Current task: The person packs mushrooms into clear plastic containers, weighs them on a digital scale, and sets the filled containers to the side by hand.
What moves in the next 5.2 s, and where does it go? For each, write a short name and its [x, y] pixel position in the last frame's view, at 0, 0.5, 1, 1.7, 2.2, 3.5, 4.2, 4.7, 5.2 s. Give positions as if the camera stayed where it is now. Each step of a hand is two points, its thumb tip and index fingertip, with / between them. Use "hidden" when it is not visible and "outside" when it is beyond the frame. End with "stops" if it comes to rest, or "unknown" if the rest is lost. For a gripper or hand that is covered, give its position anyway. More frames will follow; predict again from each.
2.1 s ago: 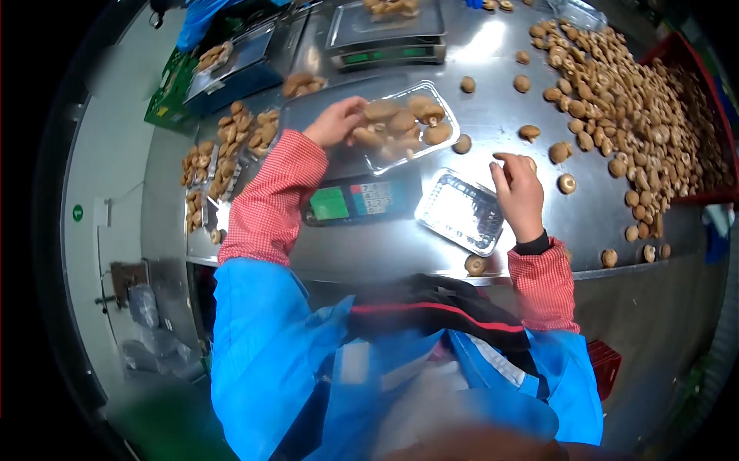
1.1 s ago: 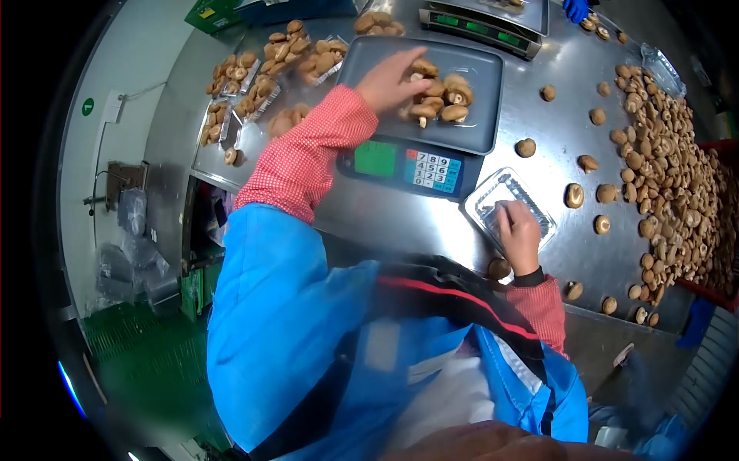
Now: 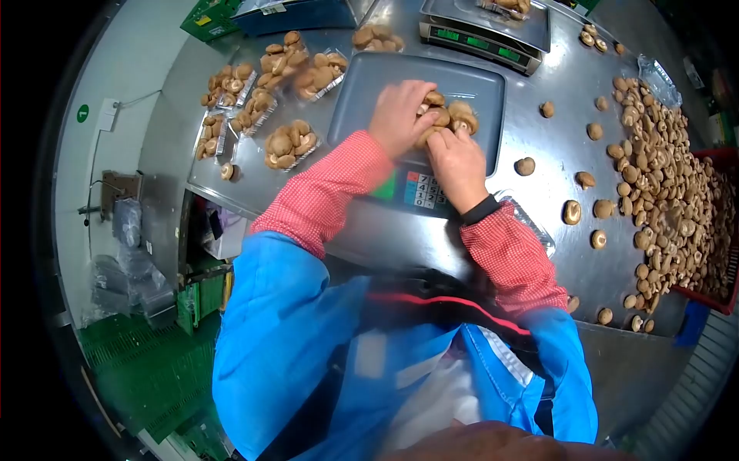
clear plastic container: [445, 119] [436, 122] [436, 122] outside outside hidden hidden hidden hidden
clear plastic container: [527, 224] [509, 231] [509, 233] [507, 231] [509, 228] [651, 241] [632, 246] [615, 263] [587, 231]
brown mushroom: [572, 303] [572, 303] [572, 303] [572, 303] [572, 303] [572, 303] [572, 303] [572, 303] [596, 288]
left hand: [431, 112]/[434, 83] [352, 115]/[357, 109] [387, 130]/[384, 128] [324, 1]/[324, 10] [369, 6]/[381, 12] [614, 187]/[630, 152] [626, 247]/[649, 239] [605, 241]/[606, 236] [567, 209]/[573, 205]
right hand: [429, 146]/[437, 146] [504, 251]/[510, 248] [497, 263]/[503, 266] [499, 262]/[505, 260] [511, 260]/[516, 264] [653, 243]/[655, 250] [646, 252]/[644, 246] [634, 284]/[630, 272] [592, 292]/[608, 292]

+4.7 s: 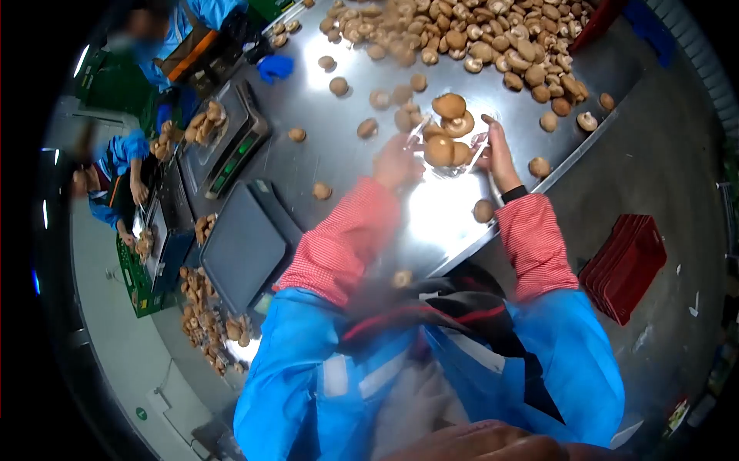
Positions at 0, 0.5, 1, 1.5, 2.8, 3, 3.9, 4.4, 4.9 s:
clear plastic container: [449, 143] [376, 177] [319, 201] [243, 248] stops
brown mushroom: [483, 211] [450, 191] [338, 190] [259, 236] [262, 345] [290, 344] [303, 339] stops
mushroom with white stem: hidden [428, 144] [428, 144] [396, 157] [244, 241] [244, 241] [244, 241] hidden hidden
brown mushroom: [322, 191] [322, 191] [322, 191] [322, 191] [306, 181] [256, 224] [263, 244] stops
brown mushroom: hidden [366, 128] [366, 128] [366, 128] [366, 128] [366, 128] [276, 175] [227, 255] [227, 255]
left hand: [416, 147]/[418, 139] [338, 194]/[343, 182] [279, 217]/[284, 205] [222, 253]/[215, 240] [259, 340]/[252, 342] [288, 345]/[277, 344] [250, 323]/[238, 320] [243, 308]/[231, 304] [245, 318]/[241, 314]
right hand: [489, 129]/[482, 120] [438, 207]/[458, 183] [440, 148]/[452, 133] [390, 163]/[394, 145] [286, 198]/[292, 186] [239, 245]/[237, 231] [275, 184]/[279, 163] [238, 212]/[237, 205] [291, 147]/[301, 133]

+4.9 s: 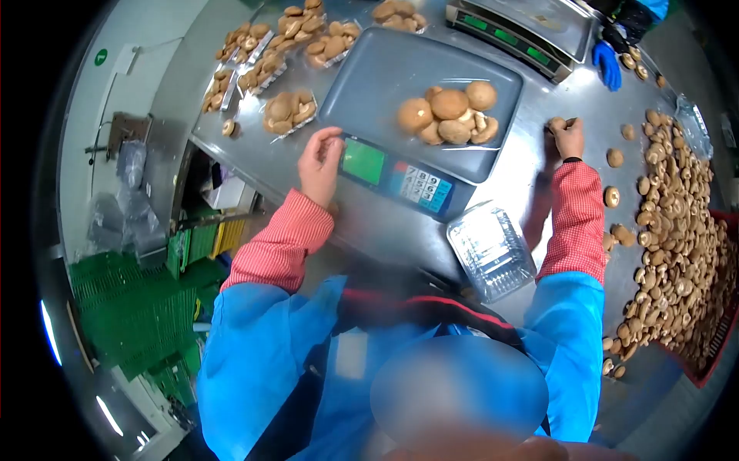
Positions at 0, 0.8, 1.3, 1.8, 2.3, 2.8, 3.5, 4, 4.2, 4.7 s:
clear plastic container: [450, 115] [446, 118] [440, 120] outside outside outside hidden hidden hidden hidden
clear plastic container: [491, 251] [491, 251] [491, 251] [492, 247] [493, 245] [504, 262] [573, 340] [607, 353] [616, 345] [622, 312]
small brown mushroom: [557, 126] [411, 135] [416, 122] hidden hidden hidden hidden hidden hidden hidden
left hand: [336, 142]/[337, 131] [398, 129]/[394, 119] [396, 119]/[400, 106] [349, 14]/[345, 7] outside [522, 146]/[515, 178] [603, 286]/[613, 263] [616, 279]/[638, 237] [621, 277]/[647, 246] [633, 339]/[650, 307]
right hand: [553, 118]/[566, 124] [413, 150]/[412, 130] [455, 192]/[463, 174] [472, 278]/[474, 276] [474, 274]/[476, 275] [529, 296]/[532, 305] [584, 350]/[590, 343] [624, 362]/[619, 371] [624, 349]/[626, 359] [633, 328]/[637, 328]

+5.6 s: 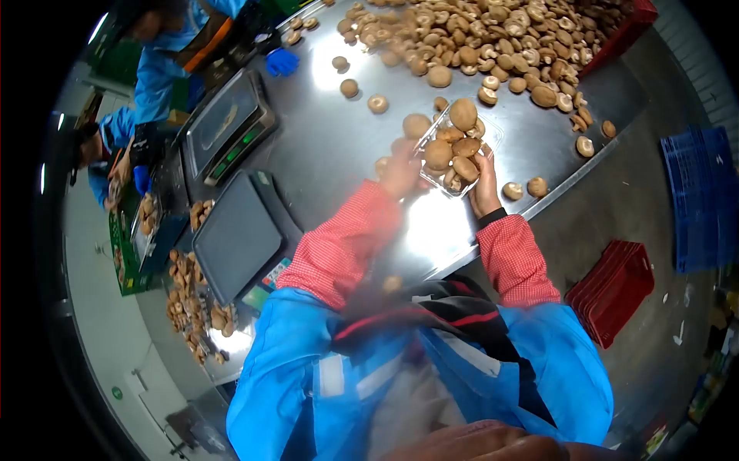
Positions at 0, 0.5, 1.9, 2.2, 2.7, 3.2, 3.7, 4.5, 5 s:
clear plastic container: [451, 152] [297, 198] [242, 227] [239, 227] [240, 230] [240, 230] [240, 230] [243, 231] [183, 216]
small brown mushroom: hidden hidden [383, 144] [383, 144] [383, 144] [383, 146] [333, 160] hidden hidden
left hand: [417, 160]/[420, 142] [257, 208]/[265, 197] [244, 251]/[217, 231] [246, 254]/[219, 231] [217, 268]/[197, 258] [221, 285]/[221, 278] [240, 264]/[241, 264] [231, 263]/[232, 261] [183, 241]/[185, 242]
right hand: [479, 152]/[475, 138] [445, 164]/[457, 146] [239, 228]/[236, 217] [230, 240]/[226, 233] [339, 169]/[333, 157] [384, 148]/[391, 137] [328, 166]/[330, 153] [251, 210]/[243, 191] [350, 288]/[352, 283]

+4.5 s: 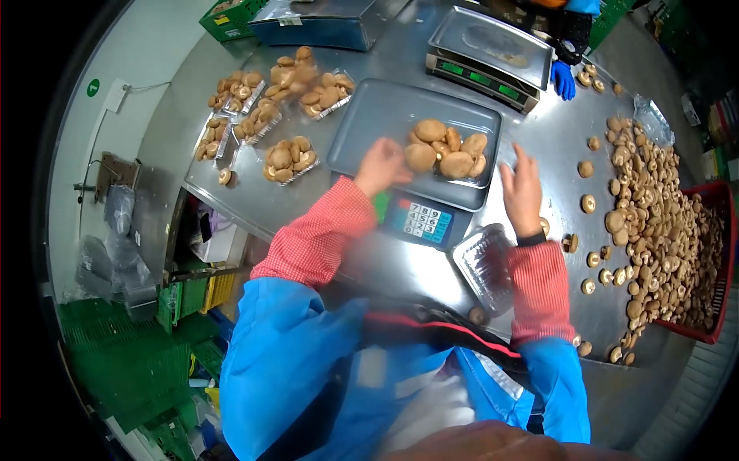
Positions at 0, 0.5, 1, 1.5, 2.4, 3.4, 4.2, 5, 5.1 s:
clear plastic container: [448, 151] [391, 50] [393, 57] stops
clear plastic container: [485, 267] [492, 266] [494, 269] [505, 275] [603, 322] [599, 291] [567, 266] [545, 248] [542, 229]
left hand: [402, 153]/[401, 151] [358, 63]/[360, 67] [380, 73]/[372, 69] [531, 179]/[522, 199] [579, 209]/[582, 165] [610, 312]/[637, 282] [558, 257]/[560, 248] [531, 232]/[530, 225] [520, 213]/[522, 207]
right hand: [503, 166]/[516, 147] [482, 304]/[488, 302] [485, 302]/[490, 304] [532, 310]/[541, 314] [626, 327]/[625, 333] [620, 300]/[620, 294] [586, 303]/[595, 296] [585, 285]/[591, 276] [586, 284]/[594, 281]

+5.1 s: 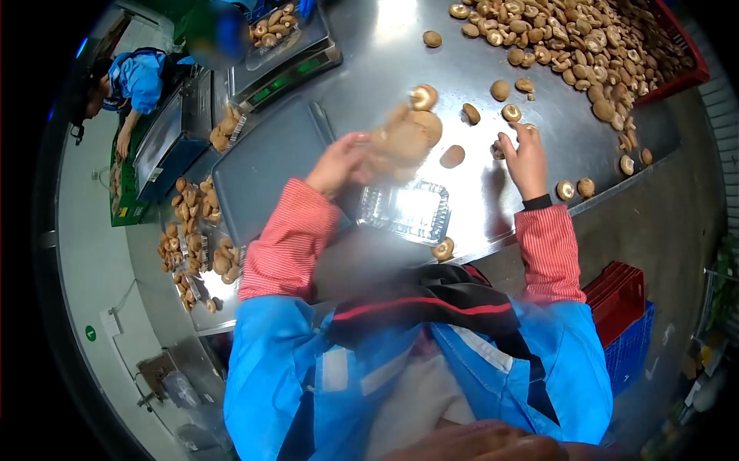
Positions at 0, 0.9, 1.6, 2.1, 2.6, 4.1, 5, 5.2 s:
clear plastic container: [402, 138] [274, 169] [275, 169] [278, 164] [266, 174] [160, 131] [169, 116] [169, 116]
clear plastic container: [405, 209] [405, 209] [405, 209] [405, 209] [405, 209] [405, 199] [485, 176] [554, 162]
mushroom with white stem: hidden [382, 138] [405, 128] hidden hidden hidden hidden hidden
left hand: [365, 148]/[370, 140] [248, 184]/[250, 173] [228, 202]/[227, 193] [294, 182]/[267, 146] [278, 177]/[244, 149] [177, 135]/[177, 147] [478, 164]/[485, 150] [474, 94]/[457, 72]
right hand: [504, 137]/[512, 126] [297, 175]/[295, 152] [408, 123]/[418, 118] [315, 143]/[313, 131] [291, 170]/[290, 154] [384, 234]/[387, 233] [510, 179]/[507, 151] [576, 155]/[574, 145]

